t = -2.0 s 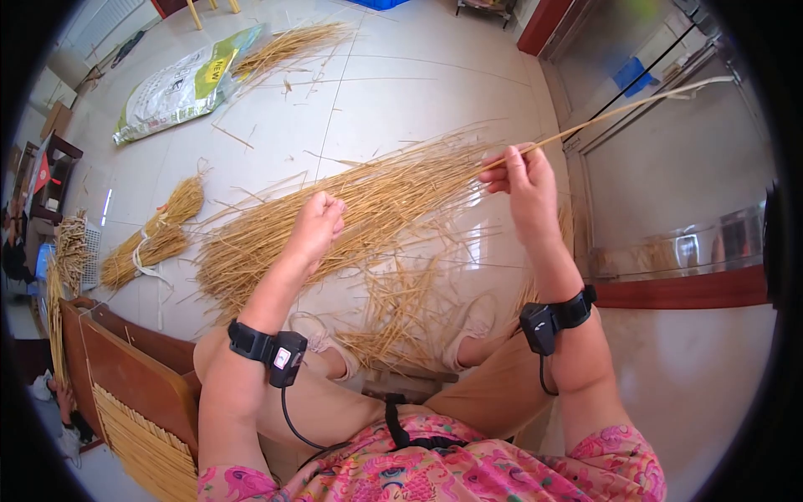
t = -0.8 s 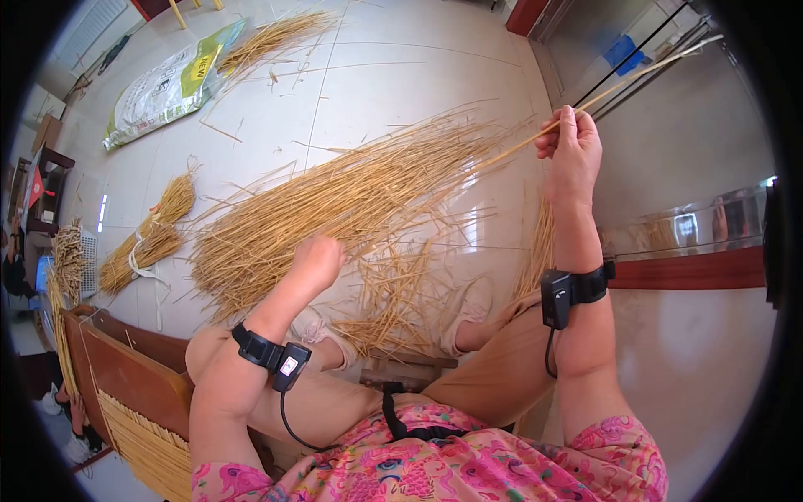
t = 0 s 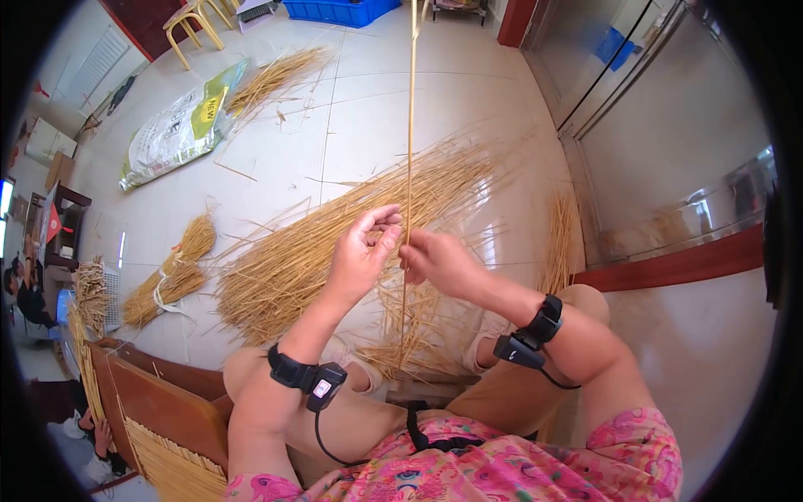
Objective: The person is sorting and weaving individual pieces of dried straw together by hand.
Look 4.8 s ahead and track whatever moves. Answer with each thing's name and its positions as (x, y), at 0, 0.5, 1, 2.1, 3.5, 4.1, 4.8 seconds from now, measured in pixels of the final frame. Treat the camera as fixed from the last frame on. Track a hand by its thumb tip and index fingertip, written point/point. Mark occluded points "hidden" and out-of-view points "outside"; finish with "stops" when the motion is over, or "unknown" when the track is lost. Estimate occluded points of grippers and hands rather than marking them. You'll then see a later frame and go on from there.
long dried straw stalk: (409, 188) (482, 96) (489, 175) (484, 185) (515, 160) (497, 166) (499, 148)
left hand: (398, 232)/(397, 214) (354, 206)/(361, 201) (383, 235)/(386, 229) (397, 233)/(399, 227) (376, 215)/(372, 200) (396, 223)/(392, 220) (400, 228)/(397, 228)
right hand: (404, 247)/(402, 254) (442, 167)/(436, 149) (460, 174)/(449, 187) (411, 223)/(411, 228) (467, 169)/(461, 171) (410, 211)/(405, 216) (415, 220)/(408, 224)

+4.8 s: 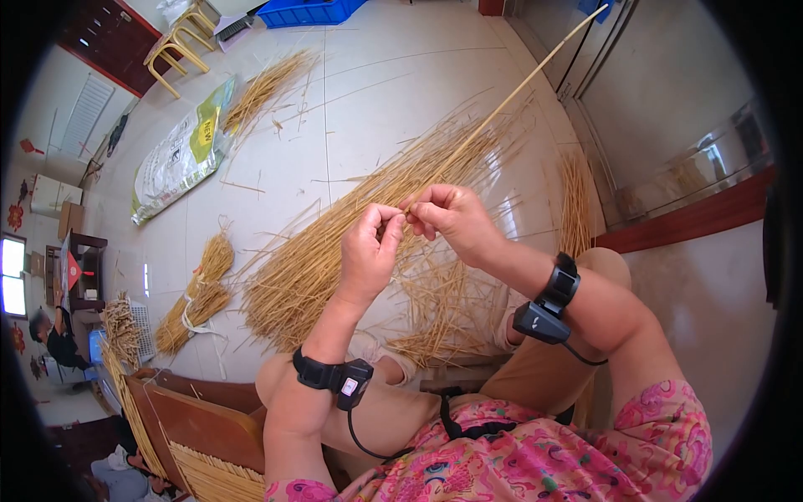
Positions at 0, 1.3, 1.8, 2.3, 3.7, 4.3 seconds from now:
long dried straw stalk: (489, 119) (479, 164) (429, 109) (392, 145) hidden hidden
left hand: (402, 218)/(399, 219) (403, 223)/(395, 223) (366, 204)/(364, 198) (370, 187)/(367, 168) (358, 275)/(354, 268) (336, 256)/(335, 252)
right hand: (415, 208)/(409, 213) (410, 232)/(416, 242) (416, 284)/(414, 270) (361, 243)/(362, 248) (639, 257)/(636, 264) (423, 243)/(426, 236)

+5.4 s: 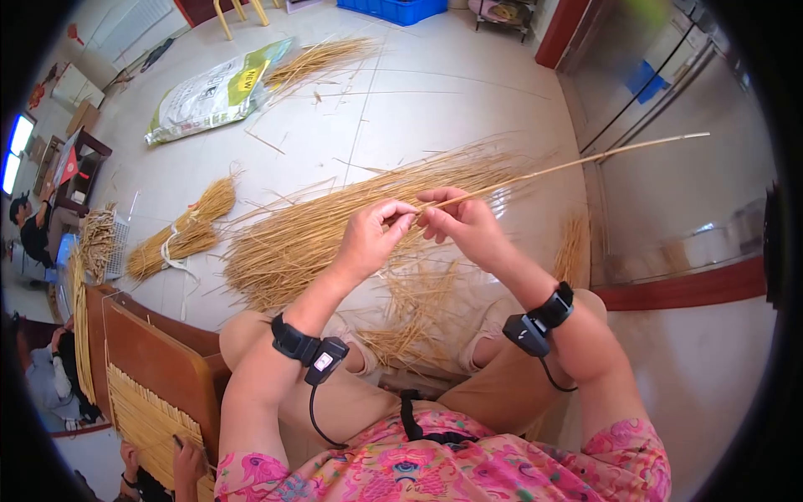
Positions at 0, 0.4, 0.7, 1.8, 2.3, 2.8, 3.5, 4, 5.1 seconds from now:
long dried straw stalk: (540, 173) (535, 144) (518, 138) (519, 138) (531, 148) (505, 148) (538, 152) (528, 153) (510, 156)
left hand: (409, 219)/(412, 213) (411, 220)/(413, 219) (407, 218)/(406, 218) (426, 227)/(431, 224) (430, 235)/(437, 238) (429, 212)/(436, 216) (393, 219)/(392, 208) (429, 233)/(430, 229) (436, 245)/(439, 240)
right hand: (429, 210)/(422, 199) (488, 165)/(485, 165) (503, 148)/(494, 157) (450, 193)/(450, 202) (533, 140)/(521, 151) (463, 183)/(459, 196) (547, 140)/(533, 150) (518, 151)/(508, 159) (502, 155)/(492, 171)

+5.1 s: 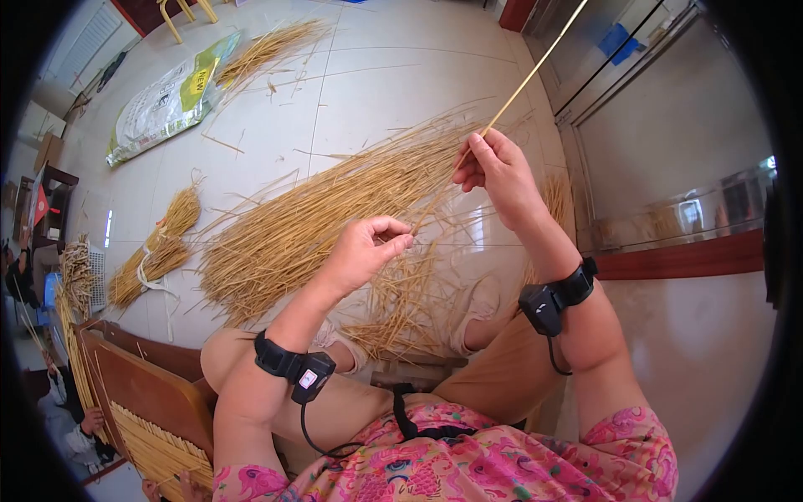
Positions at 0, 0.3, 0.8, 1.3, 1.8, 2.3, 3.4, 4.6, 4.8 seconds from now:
long dried straw stalk: (483, 133) (467, 129) (468, 135) (480, 136) (470, 131) (470, 132) (472, 135) stops
left hand: (408, 242)/(411, 235) (407, 239)/(411, 238) (380, 243)/(377, 244) (408, 236)/(415, 241) (398, 241)/(400, 243) (398, 243)/(398, 243) (386, 236)/(387, 237) (403, 248)/(406, 252) (402, 243)/(405, 245)
right hand: (473, 134)/(463, 152) (442, 163)/(438, 181) (450, 151)/(443, 169) (475, 138)/(462, 151) (452, 147)/(443, 163) (451, 149)/(443, 164) (452, 149)/(443, 162) (460, 147)/(447, 163) (460, 147)/(447, 162)

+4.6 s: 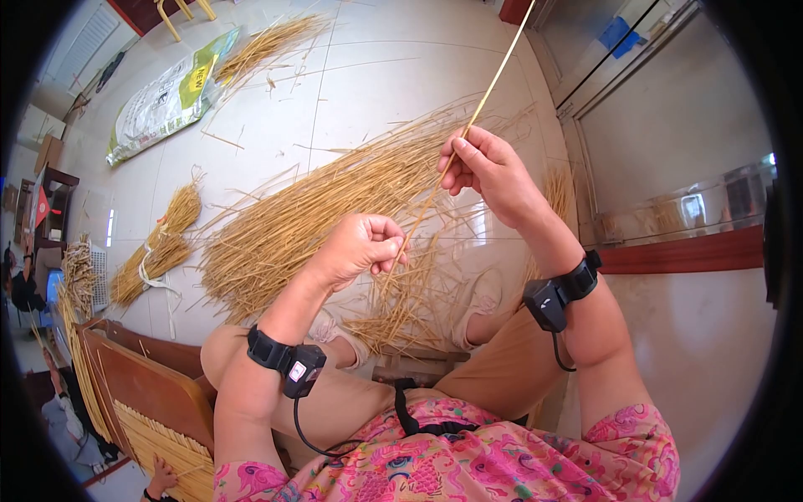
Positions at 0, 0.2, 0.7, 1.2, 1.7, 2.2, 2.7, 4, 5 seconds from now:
long dried straw stalk: (467, 129) (466, 129) (464, 128) (479, 126) (504, 112) (501, 112) (494, 120) (477, 109) (588, 88)
left hand: (401, 241)/(405, 244) (400, 236)/(403, 238) (400, 243)/(403, 242) (365, 224)/(363, 197) (346, 222)/(348, 217) (374, 204)/(374, 196) (369, 201)/(369, 189) (357, 200)/(358, 202) (336, 208)/(315, 177)
right hand: (459, 138)/(445, 154) (459, 138)/(445, 152) (451, 142)/(439, 156) (453, 146)/(440, 156) (494, 112)/(481, 119) (432, 155)/(416, 159) (443, 147)/(426, 150) (454, 152)/(454, 156) (611, 88)/(594, 85)

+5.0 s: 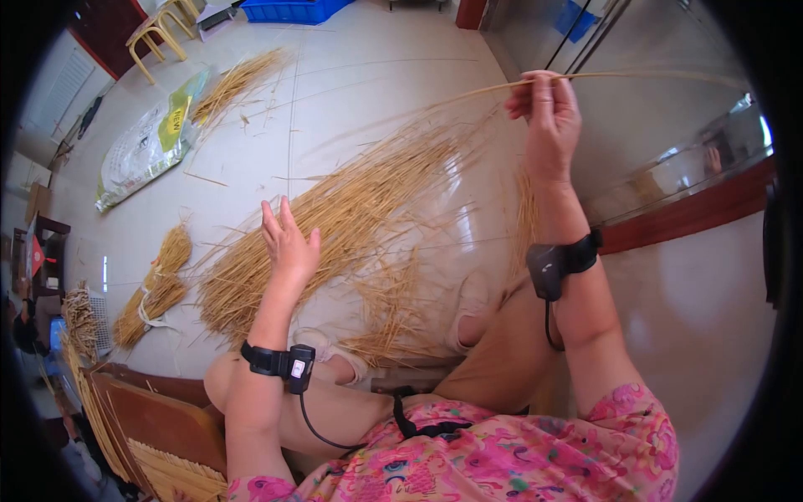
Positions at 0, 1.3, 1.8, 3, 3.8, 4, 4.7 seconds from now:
long dried straw stalk: (521, 83) (658, 276) hidden hidden hidden hidden hidden
thin white string: hidden hidden hidden hidden (591, 24) (642, 10) (489, 194)
left hand: (312, 232)/(290, 206) (350, 264)/(344, 233) (359, 279)/(357, 245) (361, 246)/(359, 222) (377, 270)/(373, 237) (376, 267)/(368, 237) (453, 179)/(449, 139)
right hand: (543, 78)/(527, 79) (689, 225)/(685, 220) (552, 273)/(556, 273) (503, 139)/(508, 142) outside unknown

